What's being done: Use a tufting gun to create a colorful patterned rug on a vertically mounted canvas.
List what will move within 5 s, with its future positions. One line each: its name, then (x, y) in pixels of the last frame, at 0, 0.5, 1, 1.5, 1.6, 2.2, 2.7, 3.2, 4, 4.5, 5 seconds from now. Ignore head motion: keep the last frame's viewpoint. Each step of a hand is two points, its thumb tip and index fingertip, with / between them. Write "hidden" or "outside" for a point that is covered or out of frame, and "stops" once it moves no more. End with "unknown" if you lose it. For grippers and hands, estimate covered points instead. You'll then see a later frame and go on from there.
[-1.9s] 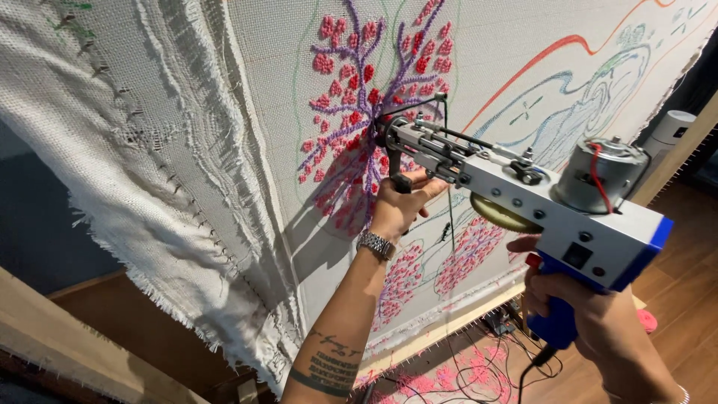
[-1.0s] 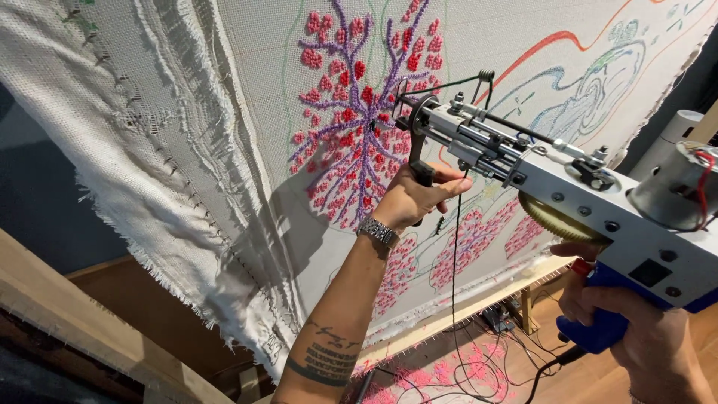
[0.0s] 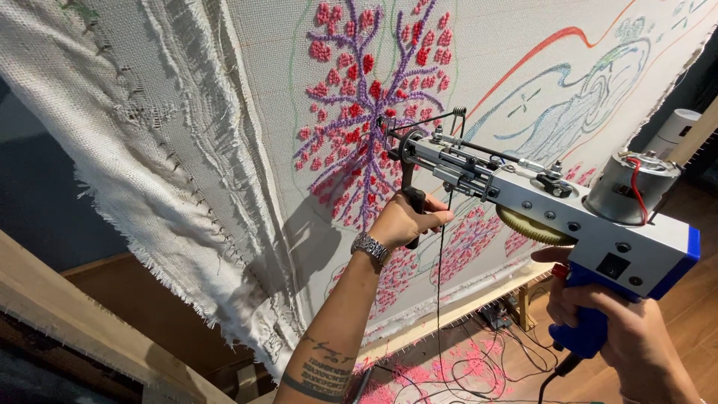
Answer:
tufting gun: (561, 219) (556, 214) (525, 216) (517, 212) (518, 210) (522, 206) (526, 208) (546, 215) (598, 233) (605, 248) (606, 246)
dark green yarn strand: (442, 236) (441, 236) (436, 233) (435, 228) (437, 227) (456, 231) (442, 225) (454, 226) (479, 233) (495, 238) (498, 238)
left hand: (450, 216)/(445, 214) (452, 217)/(446, 214) (444, 197)/(437, 198) (435, 191)/(430, 192) (436, 189)/(432, 189) (440, 184)/(431, 189) (444, 184)/(439, 184) (445, 196)/(449, 194) (453, 217)/(451, 194) (408, 163)/(373, 116) (403, 171)/(379, 134)
right hand: (571, 290)/(559, 277) (567, 288)/(553, 275) (518, 285)/(506, 257) (507, 284)/(496, 263) (506, 281)/(497, 261) (513, 278)/(501, 260) (518, 280)/(509, 259) (545, 293)/(527, 262) (610, 313)/(588, 293) (619, 323)/(589, 299) (617, 329)/(591, 303)

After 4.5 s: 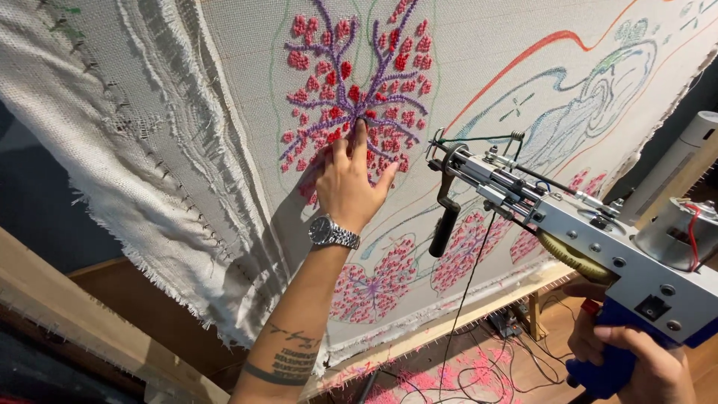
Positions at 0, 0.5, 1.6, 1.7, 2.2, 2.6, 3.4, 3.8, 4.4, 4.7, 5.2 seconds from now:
tufting gun: (595, 252) (597, 251) (599, 263) (598, 264) (600, 269) (602, 276) (600, 289) (609, 291) (580, 287) (563, 287) (535, 312)
dark green yarn strand: (485, 241) (489, 241) (484, 256) (484, 256) (480, 259) (475, 275) (464, 191) (469, 193) (454, 204) (443, 302) (452, 310)
left hand: (394, 166)/(359, 121) (391, 174)/(367, 138) (345, 131)/(344, 132) (354, 139)/(352, 139) (361, 141)/(357, 141) (393, 182)/(399, 168) (402, 201)/(413, 195) (401, 201)/(415, 198) (481, 274)/(477, 258) (458, 260)/(461, 267) (465, 289)/(465, 290)
right hand: (606, 329)/(579, 304) (606, 335)/(583, 309) (610, 350)/(588, 319) (609, 351)/(587, 321) (610, 358)/(583, 319) (621, 357)/(579, 322) (639, 376)/(585, 335) (646, 380)/(595, 331) (623, 366)/(582, 332) (627, 349)/(592, 307) (470, 252)/(470, 238)

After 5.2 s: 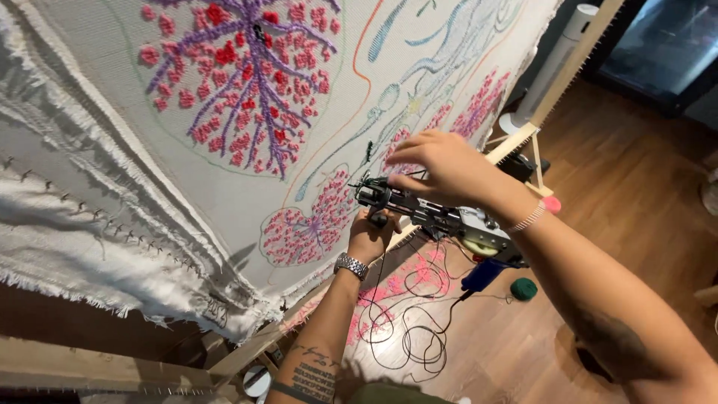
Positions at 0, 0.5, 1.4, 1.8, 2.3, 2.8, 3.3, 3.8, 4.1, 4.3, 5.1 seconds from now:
tufting gun: (460, 224) (446, 276) (457, 282) (552, 317) (615, 297) (661, 221) (659, 132) (683, 147) (680, 156) (672, 160) (667, 149)
dark green yarn strand: (387, 241) (436, 187) (556, 195) (621, 250) (679, 250) outside (705, 148) (696, 162) (691, 175) (682, 182) (686, 156)
left hand: (396, 218)/(397, 220) (381, 242)/(388, 241) (468, 221)/(466, 230) (598, 256)/(602, 242) (671, 257)/(677, 260) outside (707, 164)/outside (706, 180)/(715, 183) (700, 189)/(705, 194) (689, 194)/(692, 199) (692, 161)/(690, 165)
right hand: (392, 180)/(391, 166) (467, 140)/(458, 152) (596, 215)/(589, 204) (654, 267)/(645, 268) (705, 259)/(692, 257) outside outside outside outside outside outside

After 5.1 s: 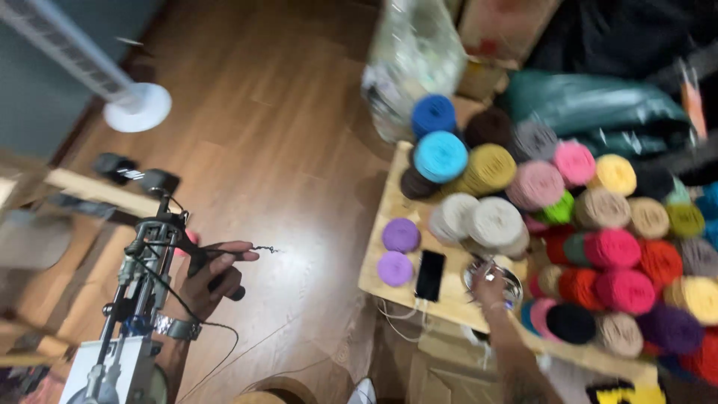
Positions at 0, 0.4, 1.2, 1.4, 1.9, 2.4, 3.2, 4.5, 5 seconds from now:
tufting gun: (126, 325) outside outside outside outside outside outside outside outside
metal scissors: (489, 273) (348, 286) outside outside outside outside outside hidden hidden
dark green yarn strand: (219, 250) (134, 332) outside outside outside outside outside outside outside
left hand: (227, 258)/(243, 249) (112, 348)/(128, 322) outside outside outside outside outside outside outside
right hand: (480, 264)/(482, 263) (347, 287)/(341, 282) outside outside outside outside outside outside outside

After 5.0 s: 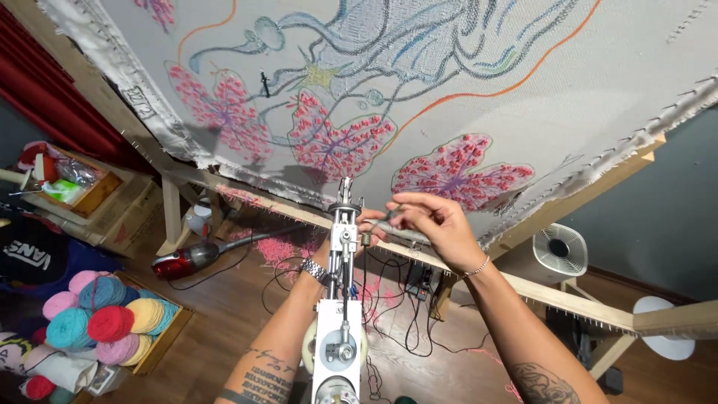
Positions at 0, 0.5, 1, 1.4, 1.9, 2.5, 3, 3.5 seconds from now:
tufting gun: (340, 320) (314, 332) (314, 303) (335, 301) (360, 307) (353, 316) (344, 316) (344, 314)
dark green yarn strand: (379, 219) (361, 227) (364, 218) (374, 281) (394, 288) (390, 297) (381, 297) (383, 289)
left hand: (377, 237)/(382, 218) (316, 241)/(336, 231) (351, 215)/(366, 209) (373, 215)/(395, 227) (392, 233)/(412, 229) (379, 216)/(400, 221) stops
right hand: (407, 212)/(395, 197) (378, 206)/(379, 199) (375, 208)/(376, 200) (452, 198)/(454, 190) (574, 168)/(575, 172) (378, 188)/(375, 178) (373, 187)/(366, 177) (364, 197)/(350, 180)

